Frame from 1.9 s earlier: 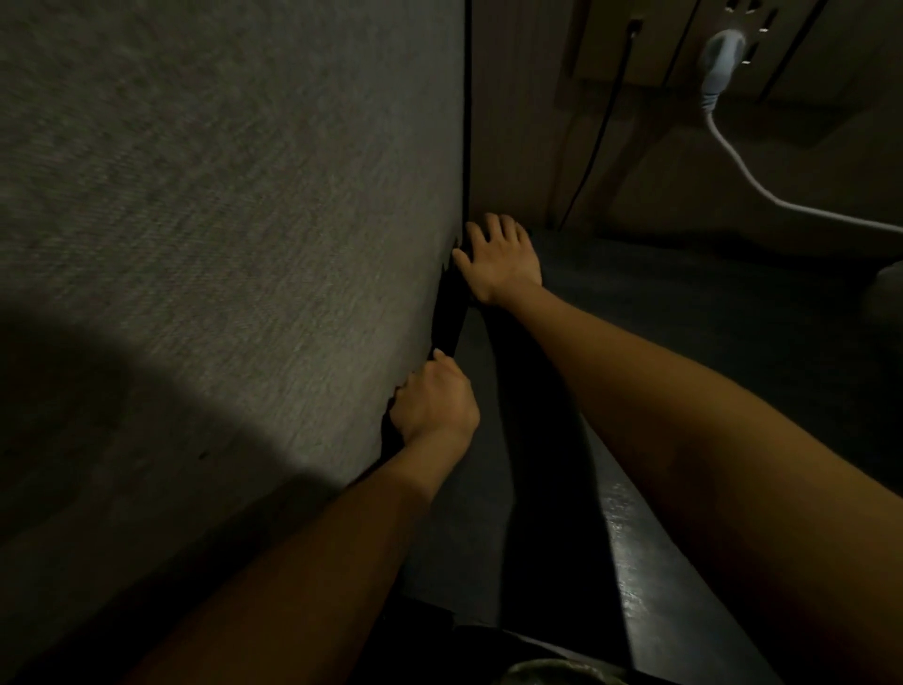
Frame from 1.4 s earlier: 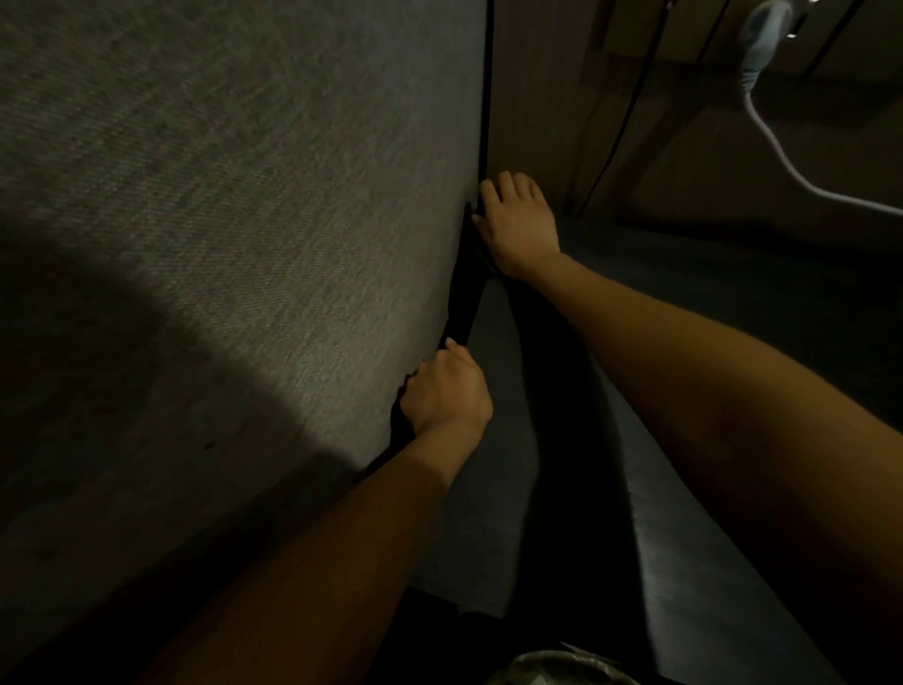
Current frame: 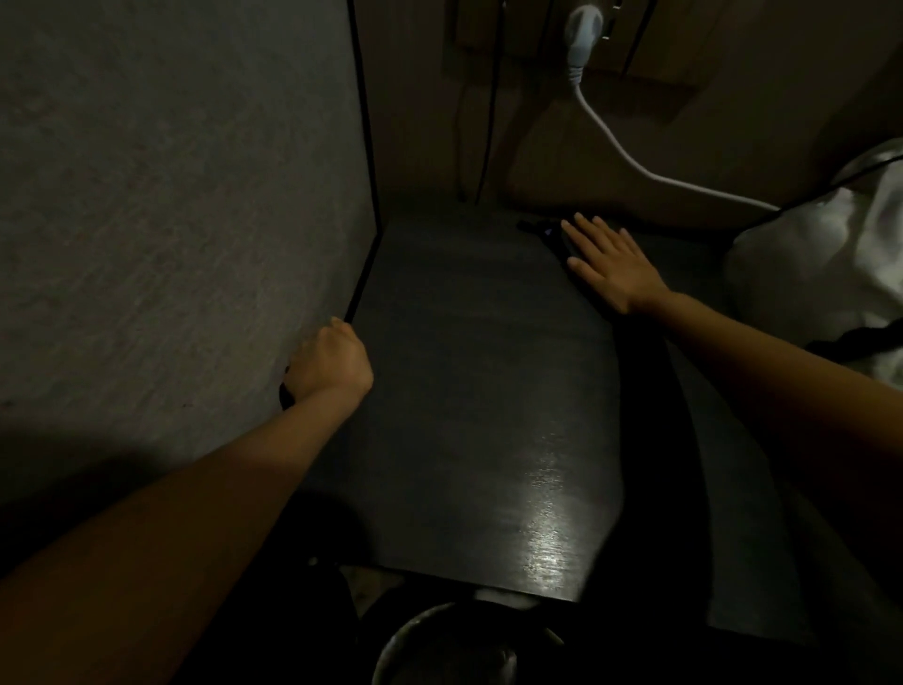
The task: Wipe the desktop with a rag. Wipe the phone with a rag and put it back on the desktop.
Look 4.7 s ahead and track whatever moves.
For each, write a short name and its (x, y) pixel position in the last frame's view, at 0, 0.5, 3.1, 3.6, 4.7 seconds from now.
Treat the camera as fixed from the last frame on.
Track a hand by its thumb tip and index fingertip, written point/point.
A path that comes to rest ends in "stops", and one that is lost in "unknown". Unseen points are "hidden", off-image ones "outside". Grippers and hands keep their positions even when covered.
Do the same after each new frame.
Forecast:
dark rag: (567, 243) (684, 269) (676, 395) (702, 372) (604, 373)
black desk phone with cream keypad: hidden hidden outside (587, 305) (549, 352)
left hand: (327, 323)/(335, 355) (330, 322)/(330, 342) outside/(902, 203) (567, 301)/(550, 288) (541, 347)/(526, 338)
right hand: (569, 260)/(567, 224) (663, 284)/(687, 257) (698, 357)/(684, 349) (721, 360)/(744, 378) (601, 386)/(592, 345)

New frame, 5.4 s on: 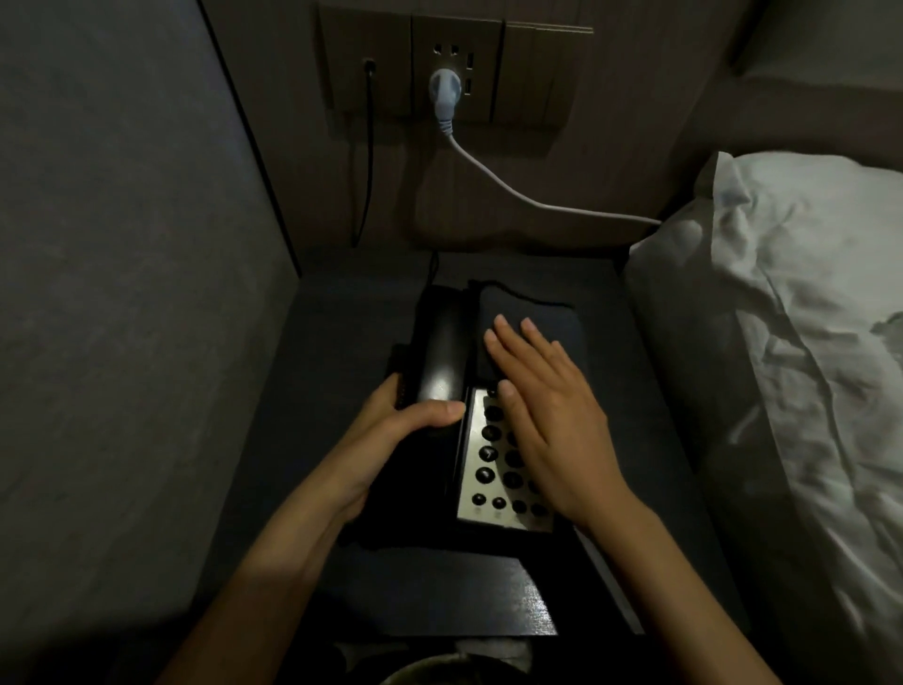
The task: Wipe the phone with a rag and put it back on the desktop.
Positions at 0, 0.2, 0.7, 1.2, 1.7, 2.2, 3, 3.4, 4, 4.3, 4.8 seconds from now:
dark rag: (531, 336) (465, 375) (503, 342) (462, 373) (489, 343) (588, 335) (449, 353) (416, 390) (411, 477) (392, 464) (382, 460)
black desk phone with cream keypad: (483, 410) (429, 375) (459, 396) (421, 372) (420, 367) (511, 448) (482, 381) (421, 347) (328, 321) stops
left hand: (460, 408)/(452, 383) (410, 366)/(409, 359) (433, 390)/(436, 368) (400, 359)/(407, 357) (380, 356)/(406, 356) (471, 423)/(483, 400) (365, 327)/(452, 348) (368, 326)/(411, 343) (281, 301)/(309, 311) (281, 295)/(310, 311) (276, 295)/(294, 310)
right hand: (502, 380)/(489, 333) (450, 436)/(427, 389) (474, 399)/(460, 344) (433, 449)/(418, 382) (478, 388)/(506, 321) (592, 339)/(577, 319) (415, 399)/(392, 355) (401, 417)/(371, 400) (424, 388)/(403, 357) (404, 384)/(377, 364) (393, 386)/(374, 361)

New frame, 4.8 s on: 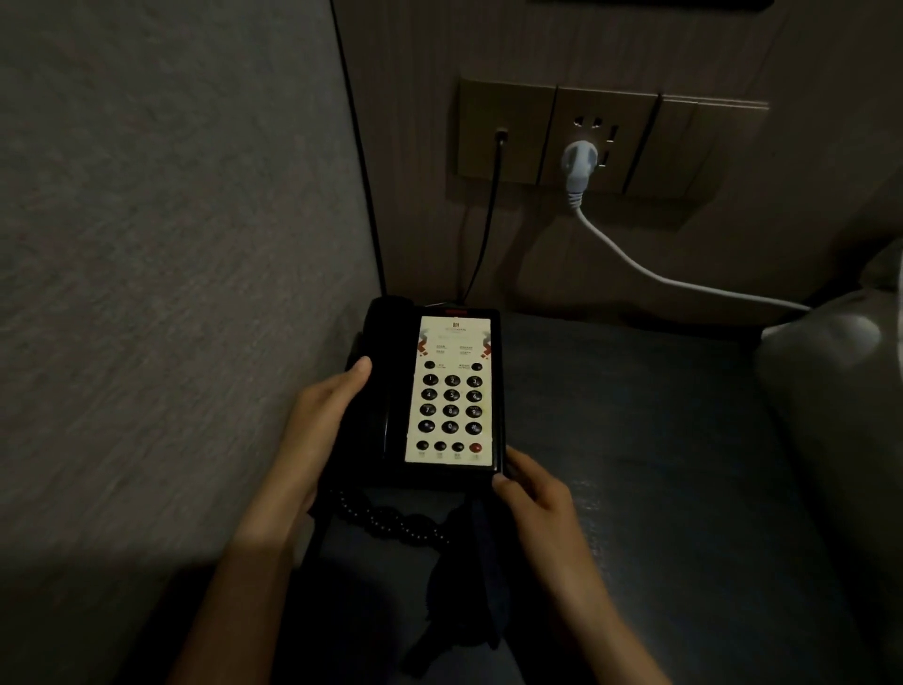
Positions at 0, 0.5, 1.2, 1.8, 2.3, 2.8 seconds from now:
dark rag: (476, 568) (471, 566) (466, 550) (458, 545) (464, 561) (558, 526)
black desk phone with cream keypad: (429, 393) (437, 382) (428, 360) (431, 349) stops
left hand: (383, 367)/(395, 378) (399, 476)/(370, 383) (388, 434)/(362, 358) (382, 416)/(366, 346) (317, 445)/(333, 401) (379, 412)/(387, 382)
right hand: (492, 478)/(474, 446) (487, 470)/(500, 431) (475, 467)/(491, 418) (470, 468)/(486, 410) (466, 476)/(481, 415) (573, 496)/(586, 417)

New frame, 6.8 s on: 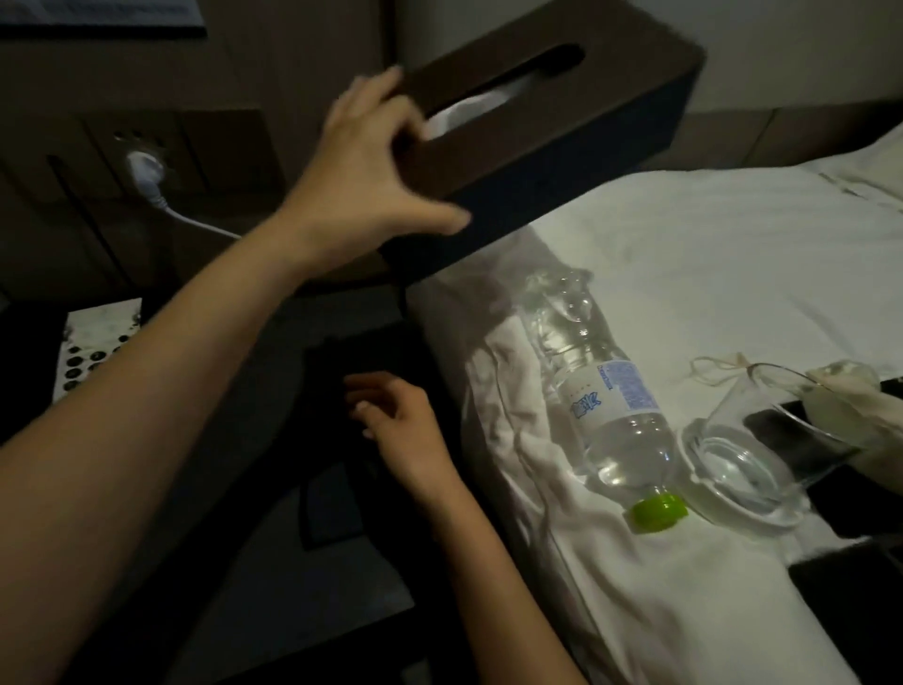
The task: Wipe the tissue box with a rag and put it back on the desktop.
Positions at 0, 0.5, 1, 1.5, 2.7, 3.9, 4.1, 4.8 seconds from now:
dark rag: (333, 506) (333, 506) (333, 506) (345, 468) (388, 388) (220, 403) (163, 416) (196, 442)
brown tissue box: (522, 120) (258, 381) (212, 408) (120, 396) (169, 420) (241, 429) (257, 428) (245, 422)
left hand: (458, 216)/(427, 151) (230, 498)/(195, 435) (88, 475)/(135, 449) (5, 448)/(38, 424) (45, 449)/(74, 431) (68, 426)/(148, 415) (67, 434)/(159, 419) (132, 432)/(172, 421)
right hand: (362, 404)/(347, 386) (356, 351)/(341, 354) (304, 372)/(314, 365) (294, 546)/(302, 432) (404, 362)/(380, 353) (136, 441)/(184, 364) (75, 474)/(117, 389) (150, 506)/(147, 433)

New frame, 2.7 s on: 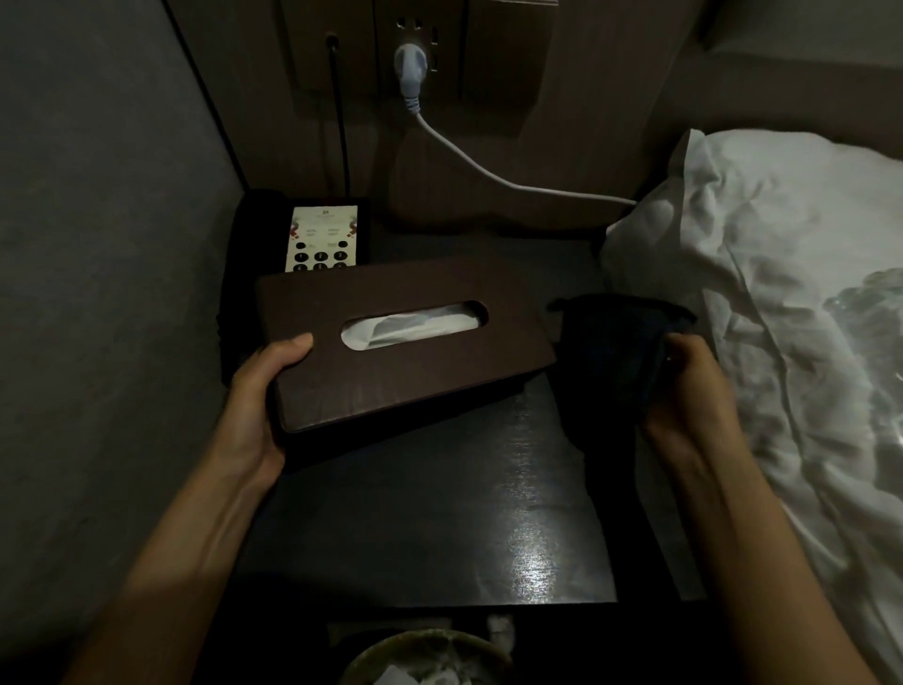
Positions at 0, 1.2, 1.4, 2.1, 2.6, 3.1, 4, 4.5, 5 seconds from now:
dark rag: (618, 360) (486, 338) (440, 339) (467, 374) (566, 320) (578, 318) (573, 345) (567, 349) (616, 330)
brown tissue box: (406, 339) (492, 369) (499, 371) (495, 362) (463, 346) (444, 345) (412, 318) (481, 416) (498, 373)
left hand: (308, 340)/(326, 328) (348, 326)/(402, 330) (338, 332)/(402, 336) (395, 345)/(420, 343) (374, 341)/(389, 332) (318, 334)/(353, 325) (379, 340)/(350, 298) (417, 401)/(422, 338) (434, 405)/(449, 337)
right hand: (650, 337)/(625, 320) (410, 357)/(441, 286) (362, 377)/(386, 298) (421, 427)/(412, 350) (542, 349)/(561, 299) (569, 320)/(572, 281) (531, 326)/(517, 325) (512, 338)/(495, 328) (567, 312)/(557, 304)

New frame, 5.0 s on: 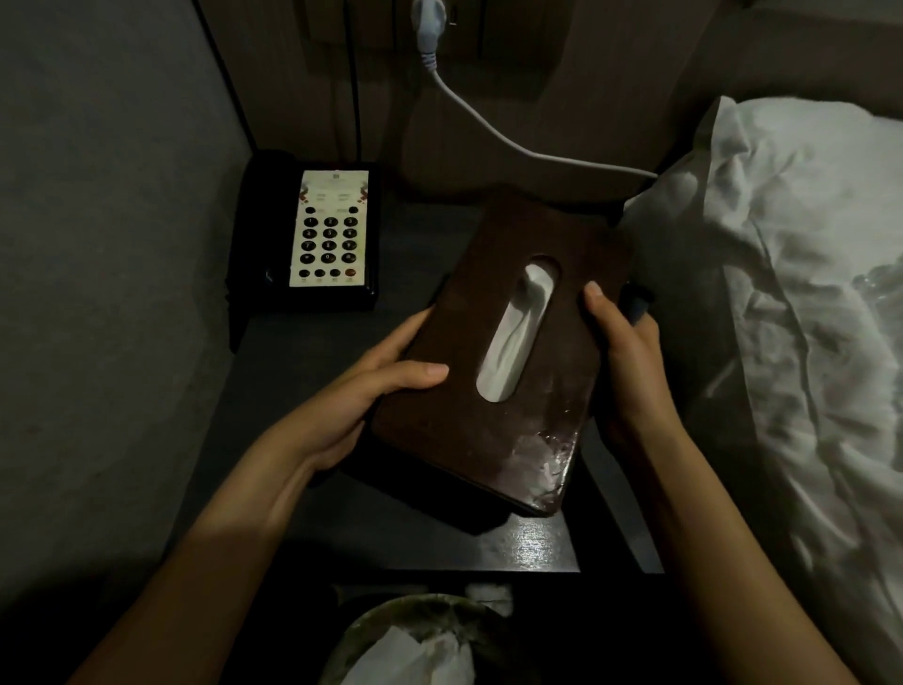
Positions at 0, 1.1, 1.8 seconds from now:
dark rag: (634, 304) (644, 305) (670, 342)
brown tissue box: (511, 343) (474, 281) (503, 358)
left hand: (445, 372)/(462, 304) (378, 300)/(358, 273) (382, 325)/(379, 293)
right hand: (584, 283)/(572, 276) (605, 285)/(594, 272) (616, 353)/(572, 330)

